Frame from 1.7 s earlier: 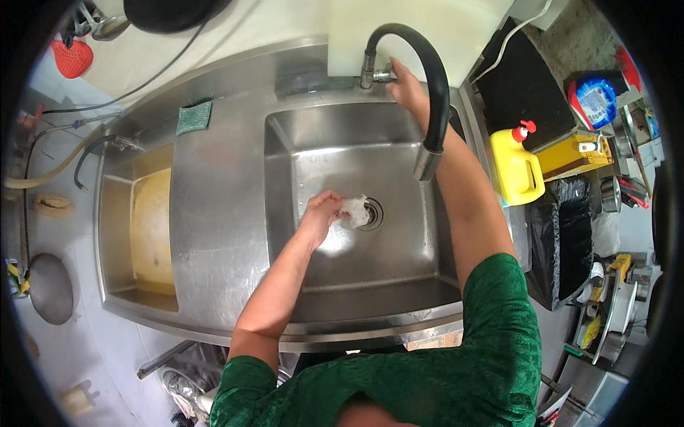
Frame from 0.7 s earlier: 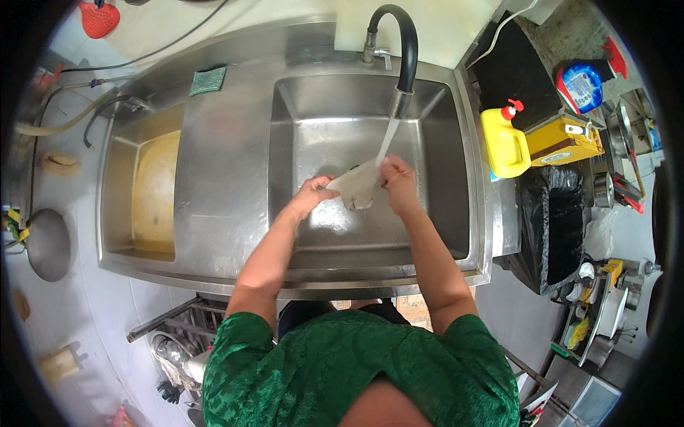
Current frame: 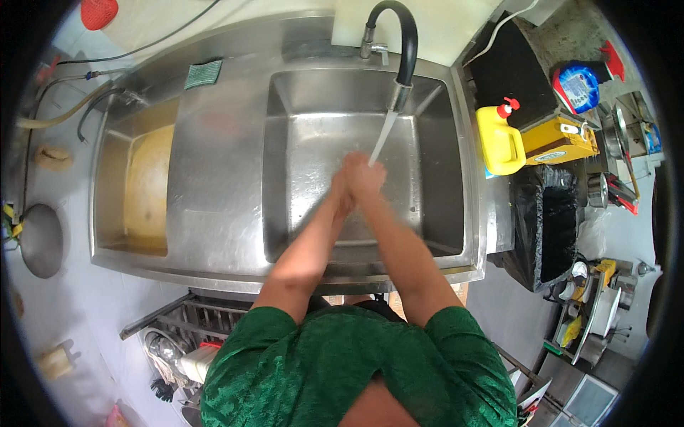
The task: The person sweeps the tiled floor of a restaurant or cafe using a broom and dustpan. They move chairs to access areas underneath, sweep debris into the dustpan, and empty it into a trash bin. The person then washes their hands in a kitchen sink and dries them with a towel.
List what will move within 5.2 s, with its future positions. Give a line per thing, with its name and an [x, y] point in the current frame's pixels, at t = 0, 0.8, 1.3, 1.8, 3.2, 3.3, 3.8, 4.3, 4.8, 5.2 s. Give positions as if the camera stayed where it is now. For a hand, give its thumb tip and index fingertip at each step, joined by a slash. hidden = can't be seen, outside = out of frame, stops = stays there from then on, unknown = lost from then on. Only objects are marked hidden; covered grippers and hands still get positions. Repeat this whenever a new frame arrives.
white cloth: [360, 181] [370, 183] [366, 171] [348, 188] hidden hidden hidden hidden hidden [379, 207]
left hand: [360, 160]/[370, 167] [347, 190]/[351, 173] [351, 160]/[374, 174] [340, 173]/[348, 174] [346, 178]/[378, 158] [343, 178]/[371, 153] [339, 194]/[343, 180] [359, 185]/[366, 178] [369, 232]/[369, 229] [373, 211]/[366, 217]
right hand: [354, 156]/[360, 164] [401, 191]/[401, 184] [335, 183]/[342, 186] [357, 152]/[360, 158] [336, 187]/[340, 188] [331, 187]/[336, 187] [343, 192]/[343, 180] [346, 203]/[349, 196] [363, 233]/[365, 219] [385, 214]/[393, 199]

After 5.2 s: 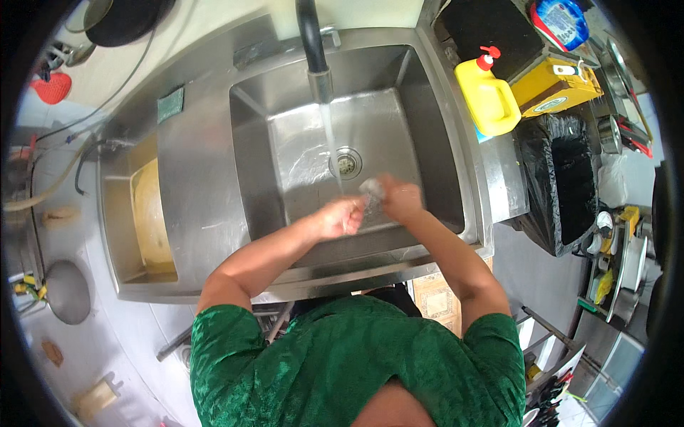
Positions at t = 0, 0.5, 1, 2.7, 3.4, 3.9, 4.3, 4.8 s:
white cloth: [371, 193] [488, 270] [468, 320] [599, 303] [605, 325] [596, 355] [586, 377] [562, 411]
left hand: [362, 200]/[356, 207] [339, 54]/[346, 60] [300, 6]/[321, 7] [602, 306]/[603, 302] [608, 322]/[607, 324] [601, 348]/[599, 349] [590, 369]/[587, 371] [565, 408]/[563, 411]
right hand: [379, 199]/[383, 181] [477, 267]/[491, 262] [462, 323]/[473, 323] [599, 305]/[598, 303] [602, 330]/[602, 328] [591, 365]/[592, 364] [586, 383]/[585, 383] [555, 408]/[551, 412]

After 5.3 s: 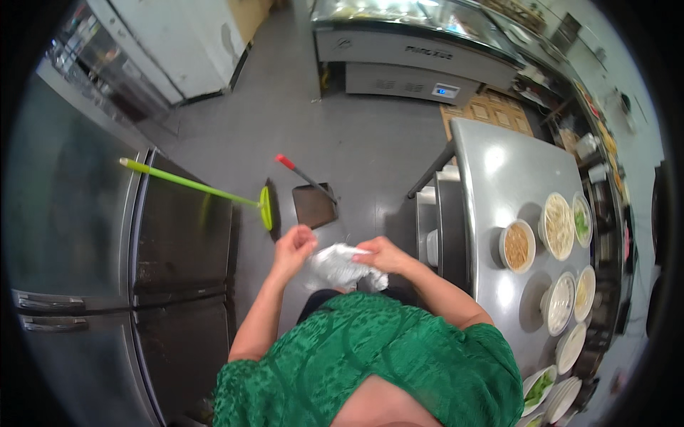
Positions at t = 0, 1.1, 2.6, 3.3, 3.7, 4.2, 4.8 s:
white cloth: [344, 267] [379, 86] hidden hidden hidden hidden hidden
clear plastic door curtain: hidden hidden [138, 85] [117, 85] [159, 74] hidden hidden
left hand: [315, 246]/[310, 234] [261, 186]/[258, 191] [222, 147]/[222, 151] [165, 139]/[164, 143] [137, 162]/[137, 166] [138, 169]/[139, 172] [111, 232]/[112, 233]
right hand: [357, 260]/[358, 259] [391, 83]/[393, 86] [280, 68]/[279, 70] [129, 114]/[126, 118] [159, 94]/[160, 94] [99, 166]/[100, 168] [98, 194]/[99, 193]

